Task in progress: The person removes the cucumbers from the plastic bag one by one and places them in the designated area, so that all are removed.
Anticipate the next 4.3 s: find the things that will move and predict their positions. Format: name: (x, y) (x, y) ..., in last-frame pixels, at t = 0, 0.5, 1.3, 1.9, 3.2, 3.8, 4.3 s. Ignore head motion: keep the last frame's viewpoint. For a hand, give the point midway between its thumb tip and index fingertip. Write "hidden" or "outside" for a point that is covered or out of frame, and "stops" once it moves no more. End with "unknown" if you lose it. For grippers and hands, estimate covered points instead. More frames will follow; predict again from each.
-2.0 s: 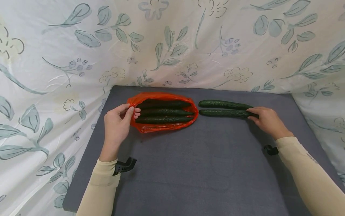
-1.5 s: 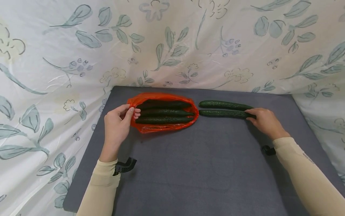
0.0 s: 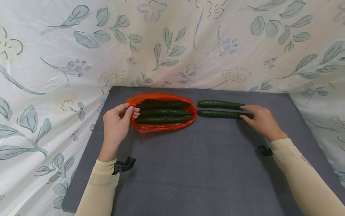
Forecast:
right hand: (243, 113) (233, 111) (218, 111) (205, 112) (184, 115) (178, 118) (177, 119)

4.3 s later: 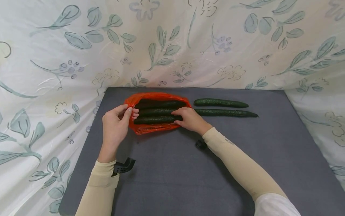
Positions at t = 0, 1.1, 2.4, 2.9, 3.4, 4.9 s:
dark green cucumber: (160, 120) (160, 120) (159, 119) (159, 117) (164, 116) (180, 114)
right hand: (173, 118) (173, 119) (172, 117) (173, 115) (179, 116) (199, 115)

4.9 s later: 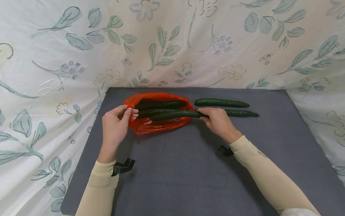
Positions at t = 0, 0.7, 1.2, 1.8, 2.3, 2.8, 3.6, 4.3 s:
dark green cucumber: (181, 114) (192, 114) (201, 115) (211, 114) (218, 115) (223, 115) (224, 118) (223, 119)
right hand: (200, 115) (213, 115) (222, 116) (233, 117) (242, 118) (246, 118) (246, 120) (245, 121)

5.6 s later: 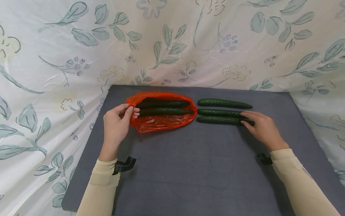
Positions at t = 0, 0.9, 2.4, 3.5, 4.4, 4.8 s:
right hand: (243, 119) (220, 113) (194, 109) (180, 110) (176, 112) (176, 112)

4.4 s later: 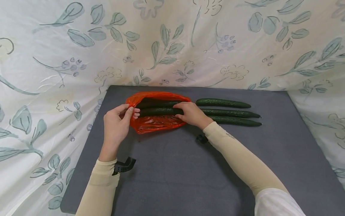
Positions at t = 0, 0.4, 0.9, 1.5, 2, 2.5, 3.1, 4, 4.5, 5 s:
dark green cucumber: (163, 112) (163, 112) (163, 113) (162, 113) (162, 113) (162, 112) (165, 112) (175, 114) (184, 116) (196, 116)
right hand: (175, 112) (175, 112) (173, 114) (173, 114) (172, 112) (172, 112) (178, 113) (190, 114) (200, 117) (213, 117)

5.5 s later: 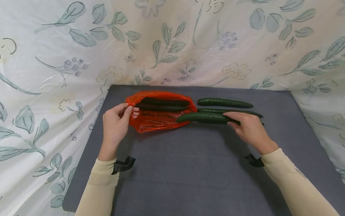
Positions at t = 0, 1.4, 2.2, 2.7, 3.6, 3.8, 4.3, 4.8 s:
dark green cucumber: (209, 118) (228, 124) (232, 125) (225, 125) stops
right hand: (228, 120) (247, 128) (247, 130) (246, 130) (229, 122) (223, 119) (208, 112) (198, 108)

